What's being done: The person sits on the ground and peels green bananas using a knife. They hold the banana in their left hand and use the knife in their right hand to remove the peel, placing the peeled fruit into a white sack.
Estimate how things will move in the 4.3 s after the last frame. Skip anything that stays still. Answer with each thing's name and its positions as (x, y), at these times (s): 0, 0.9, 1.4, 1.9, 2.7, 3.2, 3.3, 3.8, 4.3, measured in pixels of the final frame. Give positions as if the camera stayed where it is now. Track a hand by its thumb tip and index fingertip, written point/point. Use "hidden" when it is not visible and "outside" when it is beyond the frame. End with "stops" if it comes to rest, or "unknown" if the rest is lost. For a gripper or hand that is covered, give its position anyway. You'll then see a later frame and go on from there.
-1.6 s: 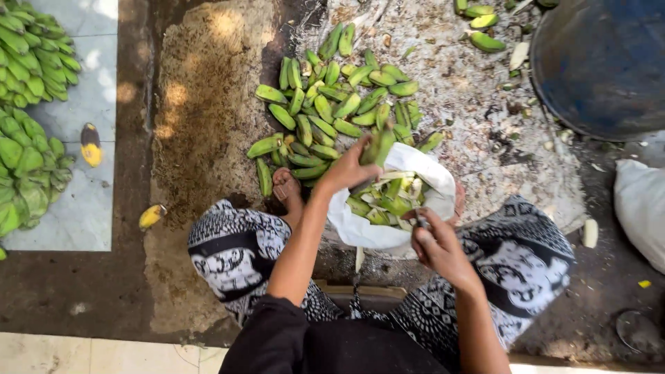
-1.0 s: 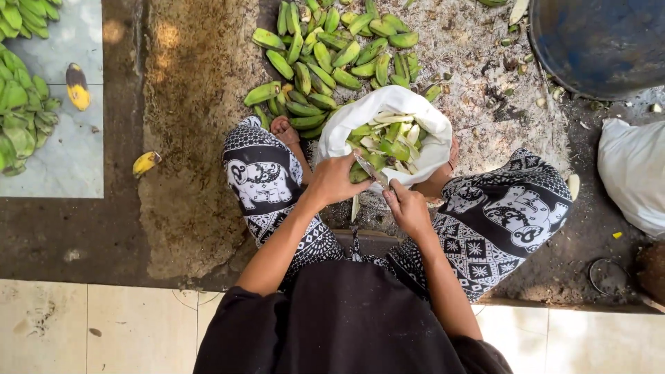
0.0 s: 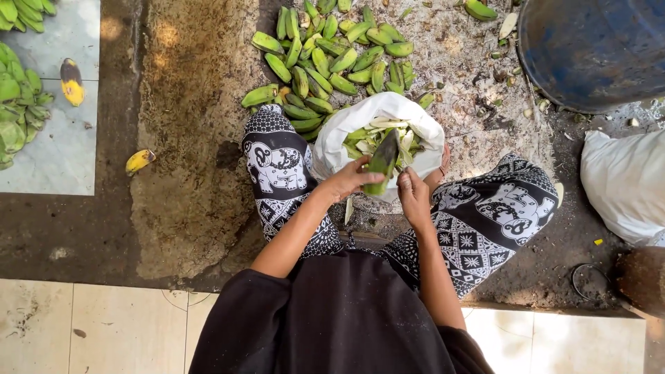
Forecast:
kitchen knife: (401, 159) (378, 153) (406, 158) (368, 166) (369, 157) (373, 147) (382, 144) (383, 136) (380, 134)
large green banana: (382, 163) (371, 149) (370, 150) (359, 143) (362, 136) (368, 135) (373, 136) (376, 142) (372, 137)
left hand: (388, 178)/(381, 162) (378, 165)/(364, 153) (369, 128)/(372, 124) (334, 119)/(360, 123) (340, 112)/(360, 121) (345, 113)/(372, 117) (359, 118)/(380, 119) (368, 118)/(366, 113) (368, 120)/(374, 115)
right hand: (402, 175)/(395, 183) (388, 169)/(391, 171) (412, 161)/(406, 179) (378, 181)/(377, 156) (375, 175)/(375, 148) (381, 167)/(384, 140) (387, 165)/(388, 143) (387, 165)/(391, 146) (381, 161)/(385, 141)

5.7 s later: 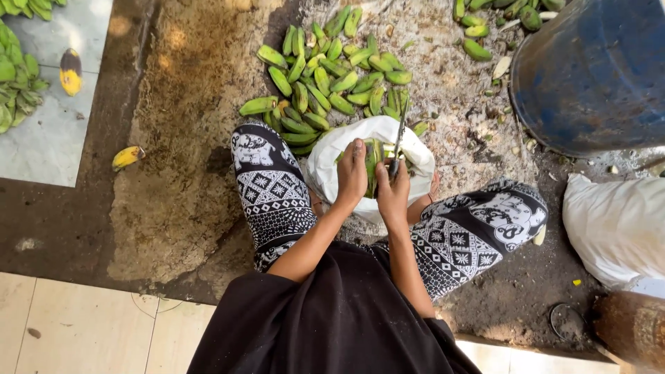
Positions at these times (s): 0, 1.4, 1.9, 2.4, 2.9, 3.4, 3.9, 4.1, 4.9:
kitchen knife: (398, 145) (423, 152) (364, 169) (359, 167) (364, 153) (384, 150) (393, 153) (389, 156) (380, 149)
large green banana: (371, 168) (360, 155) (354, 152) (352, 155) (348, 152) (363, 156) (377, 164) (376, 172) (374, 183)
left hand: (359, 143)/(367, 141) (348, 134)/(351, 140) (340, 136)/(356, 130) (332, 137)/(350, 132) (326, 130)/(343, 131) (361, 139)/(344, 139) (385, 161)/(380, 151) (387, 173)/(376, 162) (378, 185)/(374, 166)
right hand: (379, 164)/(381, 162) (412, 154)/(410, 158) (365, 185)/(370, 167) (363, 185)/(367, 163) (374, 177)/(367, 163) (376, 177)/(380, 170) (369, 181)/(379, 168) (369, 187)/(374, 176) (382, 191)/(380, 180)

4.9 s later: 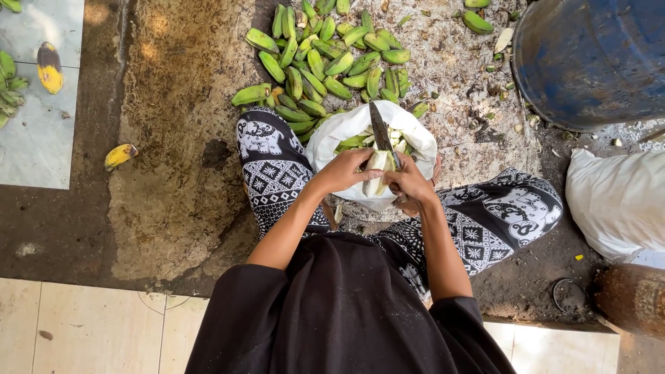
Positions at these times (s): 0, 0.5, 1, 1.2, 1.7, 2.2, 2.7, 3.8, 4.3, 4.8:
kitchen knife: (382, 136) (390, 130) (384, 129) (398, 129) (381, 131) (379, 131) (428, 131) (582, 82) (544, 140) (535, 137)
large green banana: (377, 172) (375, 152) (364, 153) (378, 147) (362, 137) (358, 140) (342, 157) (521, 83) hidden hidden
left hand: (383, 175)/(377, 156) (371, 141)/(372, 134) (352, 125)/(361, 136) (387, 154)/(369, 139) (370, 148)/(357, 137) (368, 157)/(360, 143) (354, 170)/(331, 143) (365, 153)/(363, 133) (323, 122)/(324, 116) (298, 105)/(307, 99)
right hand: (386, 180)/(384, 169) (377, 161)/(378, 148) (370, 165)/(375, 155) (378, 153)/(384, 149) (373, 163)/(385, 143) (376, 164)/(384, 142) (422, 156)/(421, 146) (525, 105)/(523, 112) (572, 122)/(564, 116) (559, 122)/(550, 115)

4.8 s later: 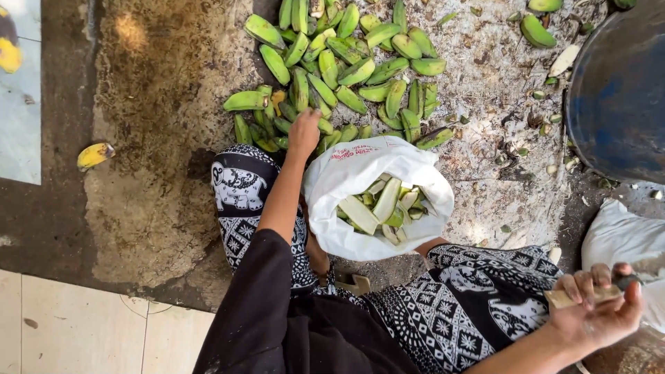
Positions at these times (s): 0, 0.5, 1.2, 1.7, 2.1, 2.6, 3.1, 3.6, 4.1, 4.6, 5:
kitchen knife: (597, 290) (599, 291) (382, 238) (399, 257) (373, 251) (400, 270) (347, 273) (368, 250) (371, 247) (429, 251) (409, 236)
small green banana: hidden (312, 137) (368, 239) (372, 257) (359, 236) (360, 260) (355, 245) (362, 261) (362, 260) (374, 255) (381, 262)
left hand: (309, 123)/(320, 116) (333, 134)/(326, 115) (378, 238)/(382, 211) (365, 261)/(386, 238) (362, 227)/(361, 226) (362, 241)/(371, 243) (330, 223)/(362, 239) (351, 256)/(358, 225) (345, 250)/(349, 217) (379, 242)/(377, 213) (391, 266)/(388, 244)
right hand: (636, 284)/(626, 273) (646, 286)/(621, 273) (386, 268)/(391, 252) (402, 260)/(392, 271) (374, 277)/(377, 270) (406, 277)/(387, 273) (360, 299)/(370, 264) (376, 282)/(368, 253) (377, 279)/(367, 254) (375, 274)/(407, 262) (386, 265)/(398, 260)

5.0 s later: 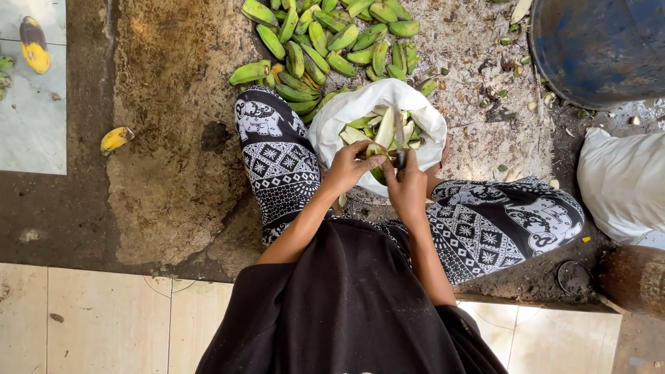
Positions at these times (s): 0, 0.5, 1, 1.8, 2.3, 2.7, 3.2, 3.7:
kitchen knife: (399, 135) (397, 127) (425, 117) (427, 117) (394, 119) (376, 133) (396, 123) (418, 119)
small green banana: (378, 163) (380, 147) (383, 139) (366, 141) (367, 130) (359, 135) (370, 135) (379, 145)
left hand: (387, 157)/(382, 145) (387, 153)/(379, 146) (379, 153)/(386, 138) (350, 130)/(359, 125) (350, 124)/(359, 120) (342, 115)/(358, 120) (383, 141)/(372, 127) (389, 160)/(393, 143)
right hand: (384, 167)/(393, 161) (389, 158)/(399, 159) (403, 128)/(407, 130) (407, 131)/(407, 130) (375, 143)/(380, 146) (370, 155)/(375, 155) (384, 150)/(389, 156) (401, 155)/(404, 143)

